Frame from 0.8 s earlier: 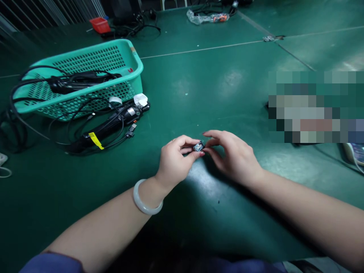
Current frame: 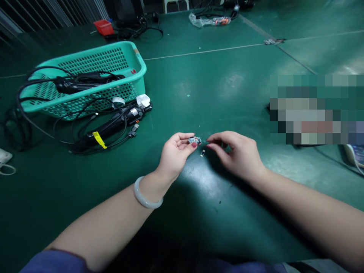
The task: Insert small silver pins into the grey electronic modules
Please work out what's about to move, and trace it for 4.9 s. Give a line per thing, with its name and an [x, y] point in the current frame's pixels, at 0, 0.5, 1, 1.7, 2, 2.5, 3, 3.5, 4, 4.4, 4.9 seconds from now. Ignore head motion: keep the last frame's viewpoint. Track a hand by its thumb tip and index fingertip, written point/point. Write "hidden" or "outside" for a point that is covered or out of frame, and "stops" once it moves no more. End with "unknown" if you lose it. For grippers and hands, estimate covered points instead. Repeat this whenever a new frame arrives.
small silver pin: [202, 153] [203, 149] [204, 146] [206, 143] [206, 144] [205, 144] hidden hidden hidden hidden hidden
left hand: [200, 142]/[193, 135] [201, 143]/[194, 136] [201, 144]/[194, 136] [205, 149]/[199, 140] [205, 149]/[199, 140] [204, 148]/[198, 138] [204, 147]/[199, 139] [204, 148]/[199, 140] [204, 148]/[199, 140] [203, 146]/[198, 138] [198, 141]/[192, 134]
right hand: [207, 146]/[205, 143] [207, 148]/[202, 146] [212, 143]/[208, 147] [213, 139]/[207, 144] [213, 139]/[208, 145] [208, 144]/[205, 144] [210, 142]/[208, 144] [210, 141]/[208, 143] [210, 147]/[201, 146] [211, 145]/[203, 143] [202, 149]/[201, 152]

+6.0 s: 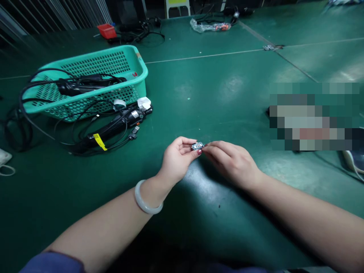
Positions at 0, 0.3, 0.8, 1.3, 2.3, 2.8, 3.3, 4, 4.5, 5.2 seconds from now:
small grey electronic module: [197, 146] [198, 146] [198, 145] [182, 138] [129, 158] [128, 156] [127, 157] [189, 134] [191, 137] [199, 142]
left hand: [204, 150]/[195, 143] [204, 151]/[196, 142] [203, 149]/[198, 140] [180, 140]/[181, 131] [132, 161]/[134, 151] [130, 157]/[130, 152] [129, 159]/[132, 154] [187, 131]/[189, 129] [191, 134]/[192, 131] [202, 138]/[200, 135]
right hand: [207, 153]/[203, 150] [207, 151]/[203, 150] [205, 149]/[205, 149] [211, 138]/[209, 132] [213, 135]/[209, 131] [213, 136]/[208, 132] [212, 136]/[208, 132] [206, 148]/[200, 146] [200, 149]/[198, 150] [210, 140]/[207, 135]

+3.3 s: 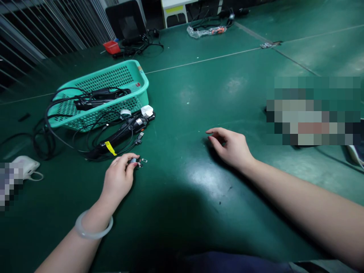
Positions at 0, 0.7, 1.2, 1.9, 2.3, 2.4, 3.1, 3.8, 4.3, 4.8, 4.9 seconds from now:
small grey electronic module: [135, 161] [187, 137] [191, 140] [198, 144] [200, 145] [200, 144] [201, 145] [202, 148] [201, 144] [192, 139] [191, 139]
left hand: [136, 162]/[139, 158] [186, 135]/[187, 132] [190, 137]/[191, 134] [200, 140]/[199, 137] [202, 142]/[204, 137] [202, 142]/[204, 136] [203, 142]/[206, 136] [204, 144]/[207, 139] [203, 145]/[203, 138] [190, 140]/[192, 132] [191, 139]/[191, 132]
right hand: [210, 138]/[206, 134] [205, 149]/[200, 147] [200, 151]/[198, 152] [207, 142]/[204, 137] [205, 144]/[205, 144] [205, 145]/[205, 143] [205, 146]/[207, 138] [205, 147]/[208, 138] [207, 144]/[208, 138] [206, 148]/[205, 151] [208, 146]/[205, 149]

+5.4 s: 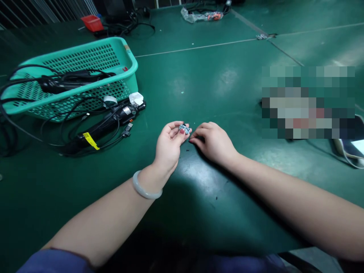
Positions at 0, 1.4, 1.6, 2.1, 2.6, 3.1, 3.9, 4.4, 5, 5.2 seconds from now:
small grey electronic module: [184, 130] [191, 132] [179, 126] [188, 130] [191, 132] [191, 132] [199, 139] [199, 138] [193, 133] [192, 134]
small silver pin: [204, 148] [204, 148] [204, 148] [204, 148] [204, 148] [204, 148] hidden hidden [203, 140] [202, 139]
left hand: [185, 129]/[182, 125] [191, 131]/[188, 127] [178, 127]/[177, 123] [188, 130]/[184, 127] [195, 132]/[190, 130] [192, 132]/[188, 129] [201, 138]/[198, 135] [199, 137]/[197, 134] [194, 134]/[190, 131] [194, 135]/[189, 131]
right hand: [191, 140]/[191, 140] [203, 125]/[198, 128] [193, 143]/[192, 142] [200, 135]/[196, 136] [199, 135]/[195, 135] [203, 142]/[202, 140] [209, 132]/[205, 138] [208, 133]/[203, 135] [207, 141]/[199, 139] [207, 141]/[200, 137]

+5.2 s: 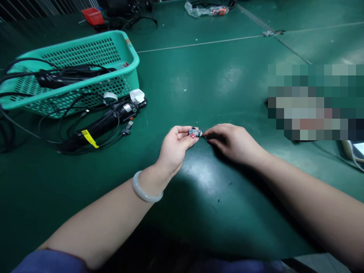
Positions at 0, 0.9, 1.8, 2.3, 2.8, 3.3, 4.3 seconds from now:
small grey electronic module: [195, 133] [198, 135] [199, 136] [167, 130] [109, 161] [125, 150] [181, 128]
left hand: [197, 134]/[192, 130] [202, 139]/[199, 128] [204, 140]/[201, 130] [165, 131]/[165, 123] [114, 162]/[112, 154] [129, 149]/[132, 144] [182, 127]/[182, 121]
right hand: [210, 140]/[203, 136] [216, 132]/[214, 135] [212, 131]/[205, 133] [211, 128]/[205, 127] [209, 130]/[203, 125] [209, 131]/[202, 124] [200, 142]/[194, 143]

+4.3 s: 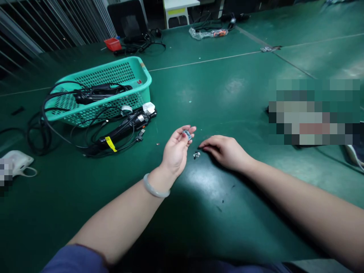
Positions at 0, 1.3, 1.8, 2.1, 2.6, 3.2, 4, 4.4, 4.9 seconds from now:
small grey electronic module: [187, 135] [200, 140] [206, 145] stops
left hand: [188, 133]/[188, 128] [202, 142]/[202, 133] [213, 151]/[207, 141] [213, 150]/[207, 140] [209, 146]/[209, 137] [211, 151]/[209, 134] [203, 148]/[205, 135] [205, 146]/[208, 135] [207, 147]/[209, 139]
right hand: [205, 147]/[199, 148] [206, 144]/[206, 144] [207, 144]/[211, 144] stops

